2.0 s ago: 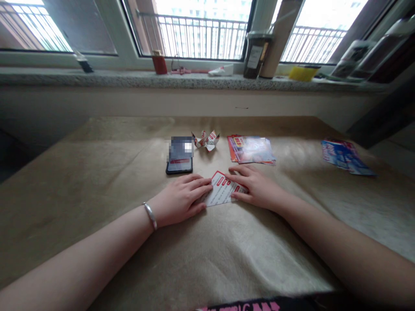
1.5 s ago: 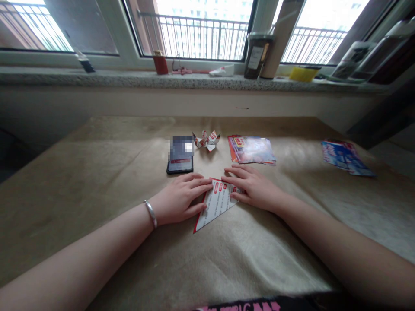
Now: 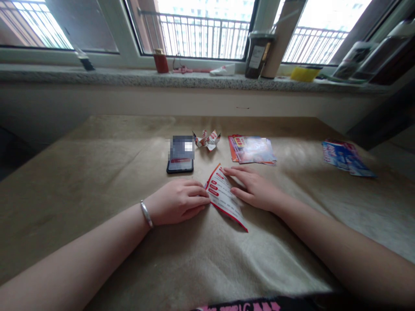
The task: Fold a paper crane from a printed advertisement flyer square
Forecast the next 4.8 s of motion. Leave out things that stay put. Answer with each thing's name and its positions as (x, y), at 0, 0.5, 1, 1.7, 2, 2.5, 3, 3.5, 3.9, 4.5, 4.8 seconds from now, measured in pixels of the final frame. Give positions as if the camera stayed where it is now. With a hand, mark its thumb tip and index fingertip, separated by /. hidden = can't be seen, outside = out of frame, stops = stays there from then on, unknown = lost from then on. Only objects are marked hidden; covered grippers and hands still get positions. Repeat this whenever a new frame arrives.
printed flyer square: (224, 195) (224, 191) (224, 184) (225, 185) (223, 185) (219, 199) (219, 194) (220, 193) (221, 196) (224, 197) (224, 197)
left hand: (205, 206)/(214, 204) (206, 206)/(218, 199) (205, 206)/(214, 200) (202, 201)/(208, 200) (202, 201)/(211, 190) (205, 220)/(215, 191) (206, 212)/(215, 191) (204, 214)/(216, 203) (203, 217)/(216, 207) (215, 219)/(225, 202) (216, 218)/(225, 202)
right hand: (231, 190)/(223, 171) (230, 212)/(220, 173) (236, 197)/(223, 170) (247, 182)/(235, 159) (245, 190)/(227, 183) (240, 229)/(221, 197) (236, 214)/(228, 214) (244, 194)/(238, 198) (240, 184)/(239, 190) (237, 184)/(233, 184) (240, 202)/(234, 200)

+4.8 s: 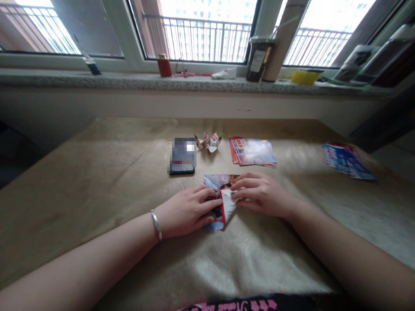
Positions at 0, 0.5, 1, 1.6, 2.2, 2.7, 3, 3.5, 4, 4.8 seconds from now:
printed flyer square: (224, 199) (220, 200) (219, 198) (219, 199) (217, 197) (215, 195) (215, 195) (216, 195) stops
left hand: (215, 218)/(224, 203) (206, 204)/(213, 198) (208, 204)/(216, 197) (209, 203)/(214, 197) (208, 199)/(212, 193) (207, 196)/(212, 187) (208, 194)/(212, 187) (210, 199)/(214, 184) (210, 198)/(213, 185) (210, 198)/(218, 188)
right hand: (238, 204)/(233, 202) (234, 208)/(224, 194) (228, 208)/(218, 186) (231, 211)/(219, 193) (228, 211)/(216, 189) (227, 210)/(215, 186) (227, 210)/(215, 186) (227, 208)/(215, 188) (228, 203)/(218, 193) (233, 199)/(224, 198)

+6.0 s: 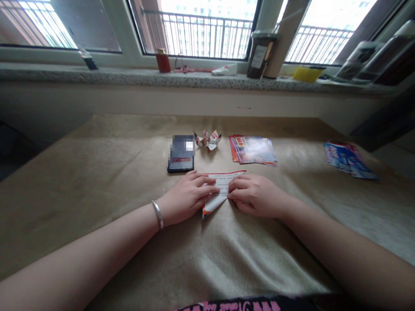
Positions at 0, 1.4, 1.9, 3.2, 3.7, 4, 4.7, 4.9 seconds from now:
printed flyer square: (220, 188) (218, 181) (219, 180) stops
left hand: (213, 196)/(220, 193) (206, 198)/(219, 195) (211, 203)/(223, 195) stops
right hand: (235, 200)/(231, 203) (233, 198)/(223, 197) (233, 197)/(224, 197) (244, 191)/(239, 196) (255, 187)/(245, 194) (261, 186)/(250, 194) (263, 186)/(254, 194) (267, 184)/(257, 193)

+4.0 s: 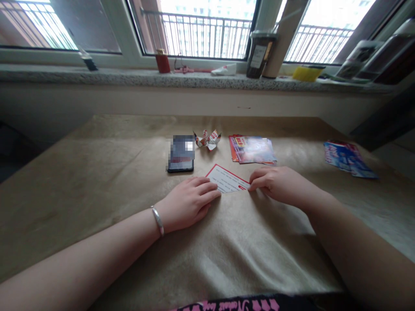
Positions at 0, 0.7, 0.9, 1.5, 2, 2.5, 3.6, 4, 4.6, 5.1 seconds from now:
left hand: (211, 203)/(223, 196) (211, 203)/(222, 195) (211, 203)/(222, 196) (210, 204)/(222, 196) (213, 202)/(225, 195) (214, 202)/(224, 196) (206, 197)/(203, 199) (199, 198)/(197, 201) (188, 202)/(189, 206) (184, 205)/(186, 207)
right hand: (261, 185)/(251, 193) (264, 185)/(254, 193) (268, 183)/(258, 192) (269, 181)/(261, 190) (238, 195)/(226, 195) stops

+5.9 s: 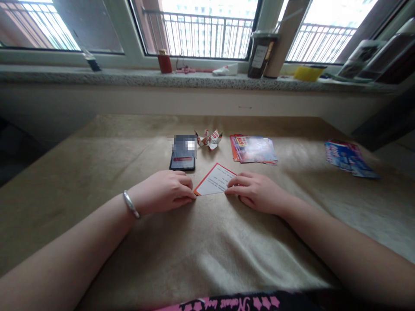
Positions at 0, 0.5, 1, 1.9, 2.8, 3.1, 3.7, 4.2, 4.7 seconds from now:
printed flyer square: (217, 181) (220, 182) (223, 183) (226, 184) (223, 182) (222, 188) (220, 186) (217, 182) (217, 182)
left hand: (192, 199)/(196, 202) (189, 201)/(189, 204) (200, 200)/(197, 198) (206, 200)/(217, 180) (201, 191)/(217, 189) (208, 204)/(221, 199) (209, 211)/(217, 207) (216, 213)/(215, 213) (210, 199)/(206, 203)
right hand: (238, 194)/(225, 195) (255, 187)/(248, 195) (255, 184)/(249, 185) (248, 189)/(238, 171) (245, 197)/(245, 202) (241, 207)/(239, 209) (237, 206)/(234, 209) (231, 208)/(228, 210) (235, 204)/(226, 202)

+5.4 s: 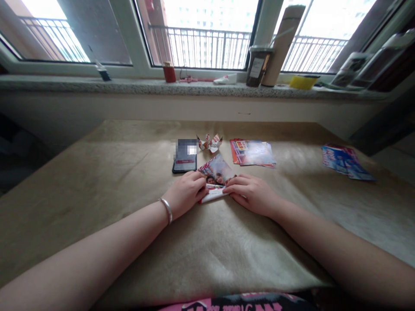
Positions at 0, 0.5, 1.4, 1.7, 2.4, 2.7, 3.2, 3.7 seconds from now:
left hand: (208, 188)/(204, 191) (211, 198)/(215, 195) (209, 199)/(210, 188) (209, 197)/(209, 191) (209, 196)/(210, 191) (210, 199)/(211, 190) (211, 201)/(214, 190) (213, 204)/(217, 191)

